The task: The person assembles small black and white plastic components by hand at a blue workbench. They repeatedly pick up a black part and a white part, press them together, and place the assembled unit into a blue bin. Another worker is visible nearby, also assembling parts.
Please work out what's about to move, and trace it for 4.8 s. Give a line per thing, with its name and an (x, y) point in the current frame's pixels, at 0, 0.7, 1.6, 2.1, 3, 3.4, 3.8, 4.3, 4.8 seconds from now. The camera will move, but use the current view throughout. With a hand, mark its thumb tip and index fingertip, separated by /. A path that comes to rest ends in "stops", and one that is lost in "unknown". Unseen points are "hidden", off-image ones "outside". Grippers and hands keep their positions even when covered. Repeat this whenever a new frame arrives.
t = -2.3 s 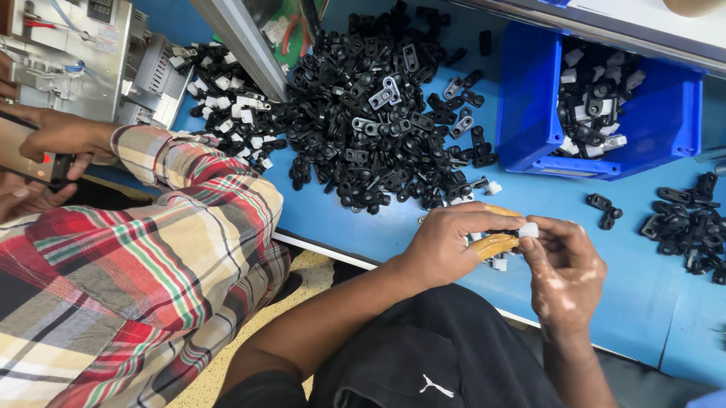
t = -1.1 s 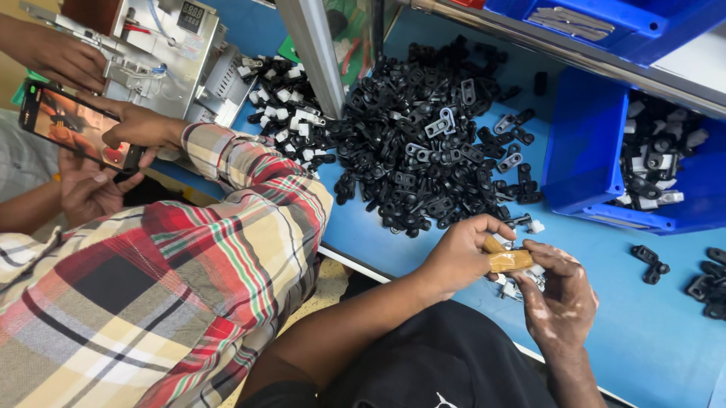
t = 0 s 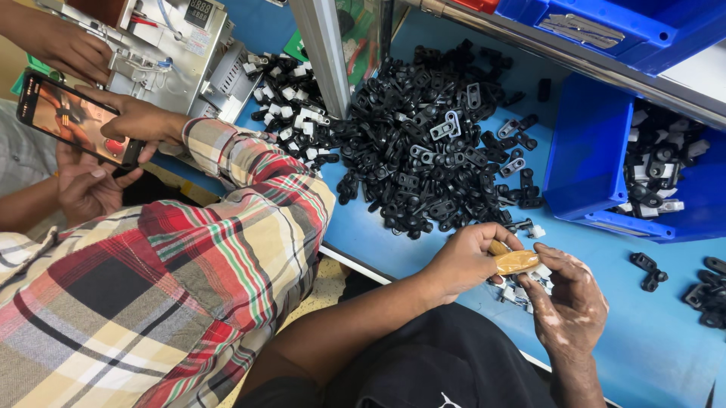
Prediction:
black plastic link: hidden (528, 269) (529, 271) (530, 272) (530, 250) (524, 238) (516, 249) (518, 262) (512, 259)
white plastic block with metal tab: (542, 271) (544, 271) (546, 269) (548, 271) (554, 259) (541, 251) (518, 265) (511, 272) (508, 273)
left hand: (510, 262)/(520, 251) (508, 262)/(520, 252) (518, 268)/(529, 254) (516, 264)/(525, 251) (513, 253)/(519, 237) (502, 248)/(518, 227) (507, 240)/(519, 224) (508, 252)/(521, 232) (503, 243)/(515, 229)
right hand: (521, 281)/(545, 260) (521, 281)/(543, 260) (526, 278)/(548, 259) (533, 272)/(556, 264) (531, 257)/(542, 252) (524, 253)/(538, 245) (504, 272)/(528, 260) (493, 275)/(528, 264) (489, 280)/(546, 250)

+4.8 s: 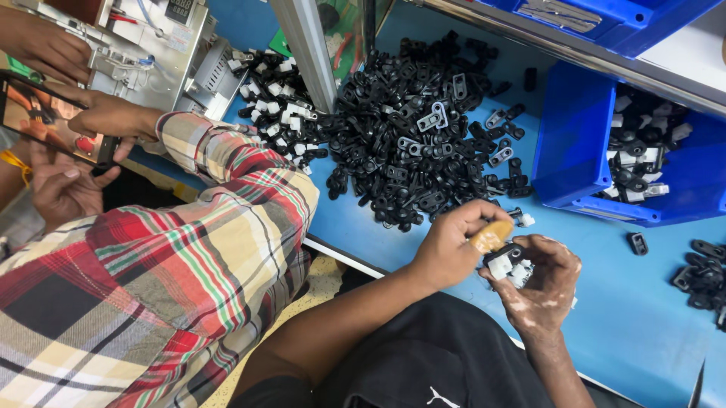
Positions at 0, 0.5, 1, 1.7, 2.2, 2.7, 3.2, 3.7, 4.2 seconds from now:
black plastic link: (504, 253) (510, 239) hidden hidden hidden hidden hidden hidden hidden
white plastic block with metal tab: (500, 266) (505, 251) hidden hidden hidden hidden hidden hidden hidden
black plastic link: hidden hidden (477, 218) (476, 219) (491, 227) (500, 235) stops
left hand: (494, 237)/(506, 223) (469, 196)/(485, 206) (463, 231)/(474, 218) (468, 215)/(482, 195) (478, 224)/(492, 209) (484, 231)/(504, 217) (483, 232)/(502, 218) stops
right hand: (482, 274)/(538, 243) (483, 261)/(547, 224) (622, 230)/(708, 202) (487, 255)/(491, 243) (511, 248)/(520, 234) (517, 248)/(526, 234) stops

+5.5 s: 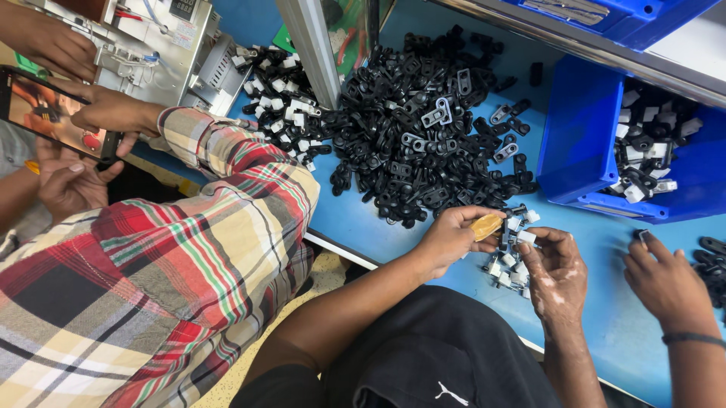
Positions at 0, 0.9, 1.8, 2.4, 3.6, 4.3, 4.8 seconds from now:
black plastic link: (501, 231) (514, 234) (544, 242) (528, 242) (553, 242) (531, 232) (520, 263)
white plastic block with metal tab: (525, 238) (550, 233) (560, 242) (547, 243) (569, 262) (546, 249) (507, 273)
left hand: (488, 227)/(505, 218) (503, 227)/(514, 230) (529, 242)/(548, 203) (517, 244)/(525, 224) (539, 250)/(537, 226) (514, 242)/(523, 220) (513, 255)/(521, 238)
right hand: (522, 247)/(533, 233) (544, 244)/(556, 228) (546, 246)/(568, 235) (535, 254)/(565, 244) (543, 253)/(556, 252) (528, 250)/(543, 244) (484, 279)/(527, 266)

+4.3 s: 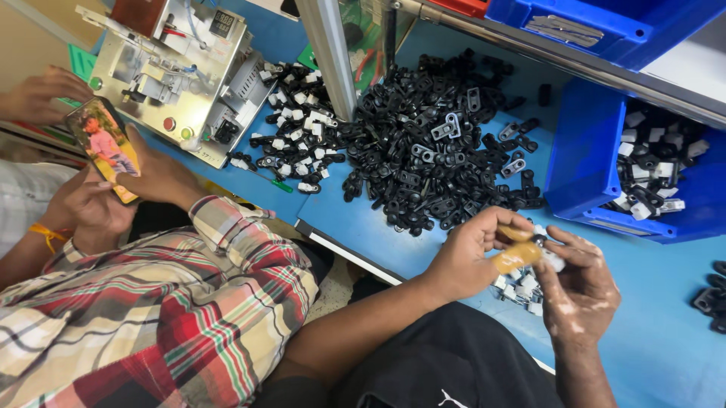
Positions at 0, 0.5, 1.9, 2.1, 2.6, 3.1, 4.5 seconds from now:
black plastic link: (538, 243) (526, 274) hidden hidden hidden hidden hidden
white plastic block with metal tab: (552, 261) (514, 283) hidden hidden hidden hidden hidden
black plastic link: hidden hidden (489, 230) (497, 235) (521, 251) (533, 256) (532, 260)
left hand: (521, 252)/(530, 231) (520, 265)/(528, 249) (480, 251)/(487, 240) (479, 249)/(493, 238) (514, 242)/(522, 237) (530, 253)/(535, 240) (520, 252)/(538, 240)
right hand: (534, 261)/(550, 256) (491, 288)/(534, 276) (500, 249)/(503, 232) (493, 252)/(508, 235) (534, 263)/(543, 251) (542, 269)/(556, 259) (548, 268)/(561, 256)

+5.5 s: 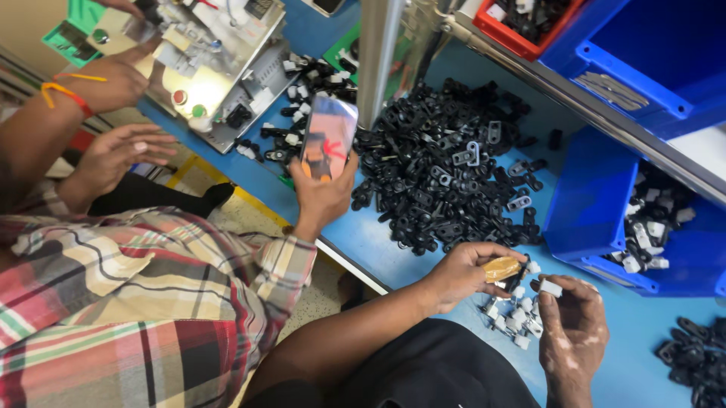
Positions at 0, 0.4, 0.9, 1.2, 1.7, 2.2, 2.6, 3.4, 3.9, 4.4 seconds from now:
black plastic link: (516, 278) (522, 278) (517, 287) (512, 289) (520, 289) (553, 263) (563, 268) (568, 286) (576, 296) (567, 288)
white plastic block with metal tab: (550, 288) (543, 287) (537, 286) (531, 286) (539, 293) (556, 273) (563, 284) (587, 298) (602, 317) (581, 305)
left hand: (504, 269)/(524, 261) (509, 270)/(528, 263) (506, 273)/(522, 273) (506, 275)/(521, 275) (519, 281)/(528, 279) (546, 277)/(558, 256) (546, 274)/(549, 260) (549, 282)/(557, 268) (561, 296)/(569, 272) (552, 286)/(558, 269)
right hand: (543, 295)/(557, 284) (537, 294)/(551, 282) (530, 293)/(545, 282) (534, 293)/(539, 281) (543, 303)/(545, 283) (549, 284)/(566, 268) (542, 290)/(575, 281) (569, 299)/(602, 300) (579, 304)/(590, 302) (555, 290)/(575, 288)

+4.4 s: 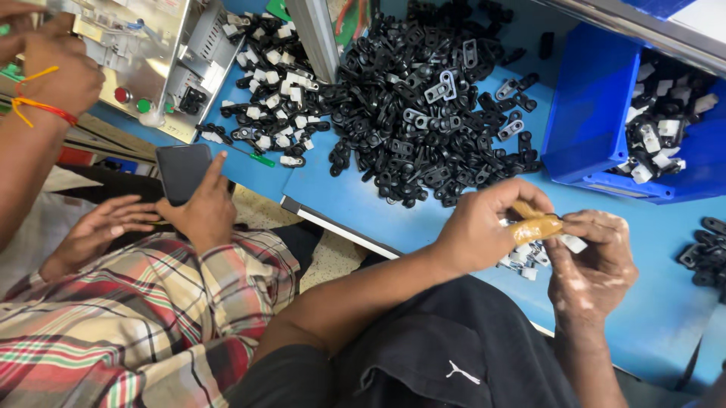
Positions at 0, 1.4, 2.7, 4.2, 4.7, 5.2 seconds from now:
black plastic link: (557, 227) (552, 219) (506, 201) (548, 199) (563, 212) (563, 222)
white plastic block with metal tab: (573, 243) (555, 232) (542, 197) (548, 215) (575, 224) (576, 245)
left hand: (541, 227)/(545, 208) (537, 200)/(551, 193) (500, 190)/(515, 179) (538, 207)/(537, 179) (546, 215)/(545, 189) (553, 216)/(546, 186)
right hand: (544, 231)/(565, 226) (520, 241)/(576, 212) (539, 212)/(543, 186) (534, 222)/(562, 205) (561, 224)/(591, 208) (551, 231)/(575, 225)

